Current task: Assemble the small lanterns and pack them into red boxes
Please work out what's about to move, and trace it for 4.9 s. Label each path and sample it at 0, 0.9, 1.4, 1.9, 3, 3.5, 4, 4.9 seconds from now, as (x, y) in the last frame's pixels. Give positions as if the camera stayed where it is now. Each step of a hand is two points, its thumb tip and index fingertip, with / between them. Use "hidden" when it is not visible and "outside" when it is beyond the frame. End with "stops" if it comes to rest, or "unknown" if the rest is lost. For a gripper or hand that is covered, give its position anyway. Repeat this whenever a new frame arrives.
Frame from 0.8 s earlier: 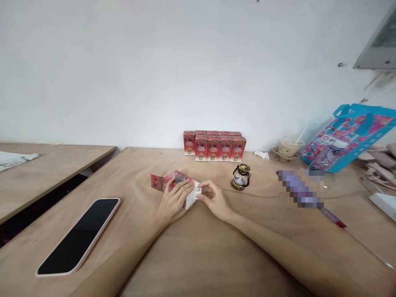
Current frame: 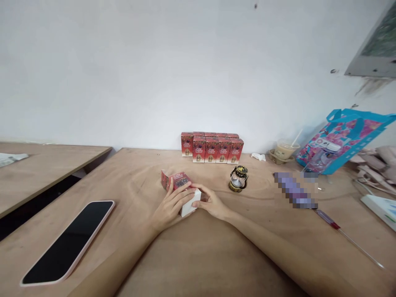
red lantern box: (184, 192) (183, 179) (186, 183) (186, 189) (190, 190) (195, 188) (194, 191) (196, 195)
small gold lantern: (238, 178) (238, 178) (238, 178) (238, 178) (238, 178) (240, 178) (196, 166) (195, 176)
left hand: (191, 208)/(195, 195) (187, 194)/(174, 174) (189, 197)/(179, 176) unknown
right hand: (192, 206)/(189, 186) (194, 205)/(187, 199) (202, 201)/(193, 191) (192, 198)/(188, 178) (197, 201)/(183, 192) (236, 182)/(240, 166) (194, 175)/(195, 144) (195, 184)/(188, 166)

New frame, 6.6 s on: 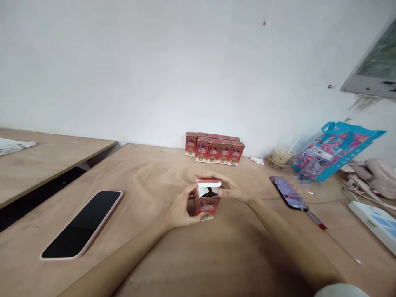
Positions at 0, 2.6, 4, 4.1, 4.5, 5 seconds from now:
red lantern box: (207, 200) (191, 147) stops
red lantern box: (236, 153) (233, 164) (199, 186) (200, 185) (203, 185) (204, 186)
left hand: (202, 214)/(199, 184) (186, 170)/(187, 167) (193, 177)/(190, 171) (193, 177)/(190, 171) (197, 179)/(192, 171) (197, 179)/(193, 172)
right hand: (214, 193)/(197, 177) (235, 166)/(239, 161) (219, 193)/(220, 180) (219, 194)/(219, 180) (218, 196)/(219, 183) (222, 197)/(220, 184)

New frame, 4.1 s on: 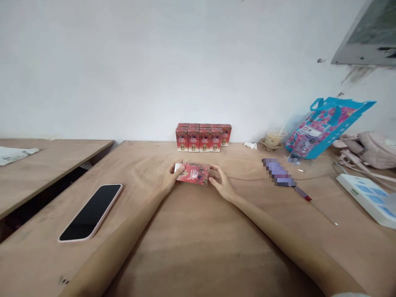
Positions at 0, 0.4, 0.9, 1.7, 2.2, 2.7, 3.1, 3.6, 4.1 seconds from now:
red lantern box: (193, 173) (196, 174) (197, 175) (195, 173) (195, 174) (190, 167) (169, 157) (176, 153) (183, 144)
small gold lantern: hidden hidden hidden (212, 176) (214, 175) (218, 176) (222, 177) (213, 189) (213, 189)
left hand: (184, 166)/(183, 161) (188, 168)/(184, 161) (187, 167)/(185, 162) (184, 164)/(184, 168) (189, 171)/(183, 166) (182, 166)/(178, 162) (160, 158)/(164, 160) (186, 159)/(174, 141) (189, 147)/(195, 125)
right hand: (209, 179)/(209, 167) (209, 181)/(210, 170) (213, 181)/(210, 170) (214, 174)/(214, 179) (212, 177)/(211, 173) unknown

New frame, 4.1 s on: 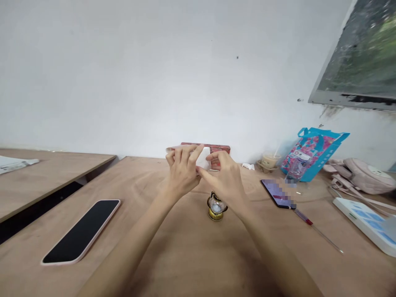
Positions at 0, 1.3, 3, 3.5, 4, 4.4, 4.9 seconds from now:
red lantern box: (197, 157) (184, 144) (156, 172) (147, 163) stops
small gold lantern: (217, 206) (217, 206) (217, 206) (217, 206) (220, 201) (204, 197) (204, 198)
left hand: (196, 163)/(204, 143) (197, 157)/(191, 138) unknown
right hand: (198, 166)/(206, 161) (203, 158)/(207, 155) (180, 161)/(177, 163) (178, 178)/(176, 170) (219, 197)/(217, 190) (215, 197)/(219, 188) (207, 207)/(212, 210)

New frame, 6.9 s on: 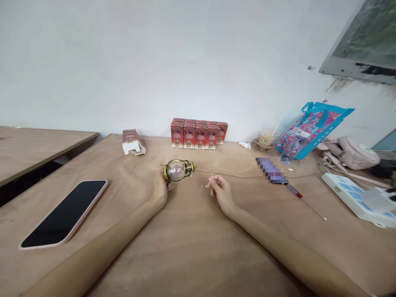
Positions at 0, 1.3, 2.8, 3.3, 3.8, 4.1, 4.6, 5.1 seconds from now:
small gold lantern: (178, 170) (191, 183) (191, 186) (173, 161) (192, 166) (193, 162) (187, 158) (191, 158)
thin wire lantern handle: (206, 181) (204, 189) (193, 191) stops
small white plastic tab: hidden hidden hidden hidden hidden hidden (192, 167) (194, 193)
left hand: (161, 163)/(167, 174) (191, 191)/(187, 176) (193, 192)/(190, 179) (180, 165)/(169, 153) (192, 171)/(195, 159) (193, 167)/(196, 157) (187, 162)/(188, 152) (193, 163)/(193, 153)
right hand: (209, 178)/(210, 184) (202, 190)/(203, 187) unknown

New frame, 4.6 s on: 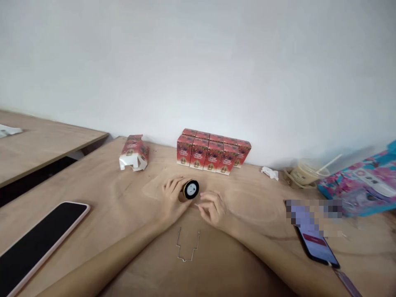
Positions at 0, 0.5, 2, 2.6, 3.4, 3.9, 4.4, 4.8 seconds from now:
small gold lantern: (190, 190) (194, 193) (196, 202) (197, 203) (198, 200) (198, 200) (196, 205) (195, 205)
small white plastic tab: (194, 205) (189, 247) stops
small white battery cover: hidden hidden (201, 210) (202, 208) (192, 229) (189, 233) stops
left hand: (189, 194)/(192, 181) (196, 199)/(199, 185) (201, 207)/(207, 197) (201, 207)/(208, 196) (199, 203)/(203, 191) (199, 205)/(204, 192) (201, 211)/(207, 200) (201, 212)/(206, 200)
right hand: (201, 208)/(199, 210) (200, 219)/(199, 214) (206, 209)/(203, 210) (208, 206)/(205, 208) (194, 222)/(195, 225) (199, 219)/(195, 218) (201, 213)/(201, 215) (201, 212)/(201, 214)

